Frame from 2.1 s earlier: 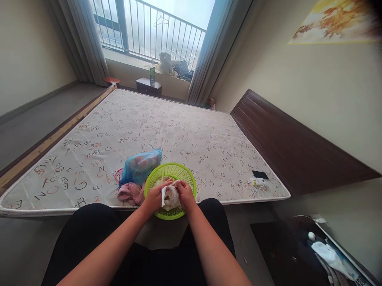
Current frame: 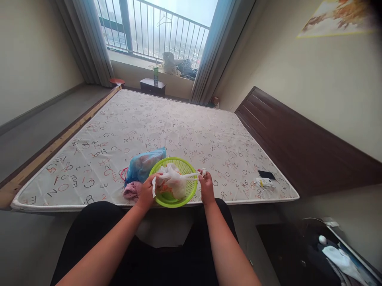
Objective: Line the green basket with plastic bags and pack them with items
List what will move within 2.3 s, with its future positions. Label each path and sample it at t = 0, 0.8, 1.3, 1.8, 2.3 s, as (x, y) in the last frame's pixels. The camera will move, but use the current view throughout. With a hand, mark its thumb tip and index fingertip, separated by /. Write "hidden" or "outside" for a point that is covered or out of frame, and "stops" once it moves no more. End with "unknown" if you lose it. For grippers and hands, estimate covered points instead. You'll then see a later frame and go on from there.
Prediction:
white and orange plastic bag: (173, 182) (161, 174) (116, 146) (117, 153) (117, 160)
left hand: (159, 178)/(163, 176) (132, 161)/(135, 161) (84, 161)/(92, 154) unknown
right hand: (199, 175)/(200, 172) (191, 181)/(189, 172) stops

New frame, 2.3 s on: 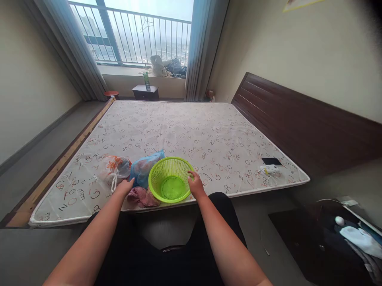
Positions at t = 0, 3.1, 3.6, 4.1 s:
green plastic basket: (172, 181) (173, 177) (166, 181) (161, 183)
pink towel: (142, 197) (140, 179) (155, 180) (171, 181)
left hand: (134, 178)/(130, 183) (141, 177)/(143, 172) unknown
right hand: (189, 178)/(187, 172) (191, 180)/(188, 174) (187, 182)/(183, 172) (181, 182)/(178, 172)

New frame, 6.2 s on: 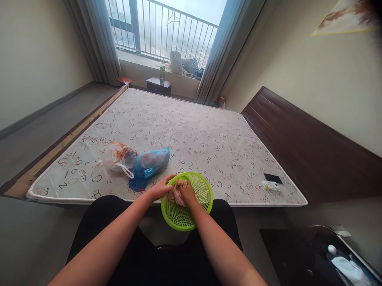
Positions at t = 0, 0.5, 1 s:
right hand: (180, 185)/(181, 178) (177, 195)/(171, 185) (176, 196)/(174, 184)

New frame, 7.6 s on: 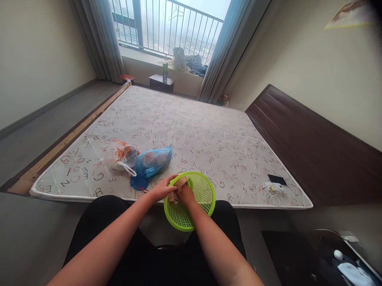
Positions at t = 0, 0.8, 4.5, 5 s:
green plastic basket: (190, 202) (190, 200) hidden (186, 185)
pink towel: (177, 191) hidden (130, 107) (107, 159)

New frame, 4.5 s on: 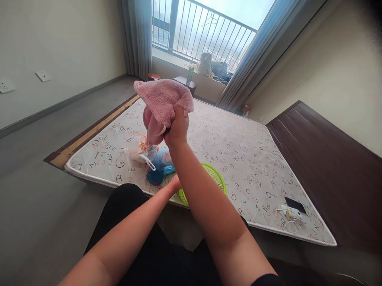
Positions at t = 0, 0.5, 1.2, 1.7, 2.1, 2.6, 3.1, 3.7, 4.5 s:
green plastic basket: hidden (204, 189) (208, 184) (231, 179) stops
pink towel: (162, 105) (131, 148) stops
blue plastic bag: (161, 164) (161, 164) (161, 164) (170, 162) (171, 162) (176, 162) (180, 170) (183, 173) (184, 174)
right hand: (175, 105)/(173, 101) (187, 159)/(186, 155) (222, 192)/(223, 187) (234, 189)/(237, 191) (238, 199)/(236, 197) (204, 195)/(203, 193) (178, 195)/(181, 183) (187, 189)/(189, 191) (199, 185)/(197, 186)

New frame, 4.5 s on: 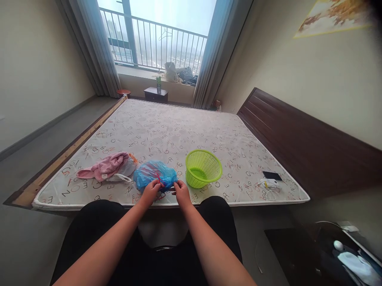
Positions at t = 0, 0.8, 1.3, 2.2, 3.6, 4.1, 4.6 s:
left hand: (161, 184)/(163, 187) (166, 189)/(165, 182) (171, 192)/(169, 185) (163, 184)/(159, 180) unknown
right hand: (173, 182)/(173, 185) (176, 180)/(177, 183) (180, 180)/(179, 183) (172, 188)/(174, 183) (170, 191)/(171, 187) (170, 191)/(172, 185) (172, 185)/(177, 182)

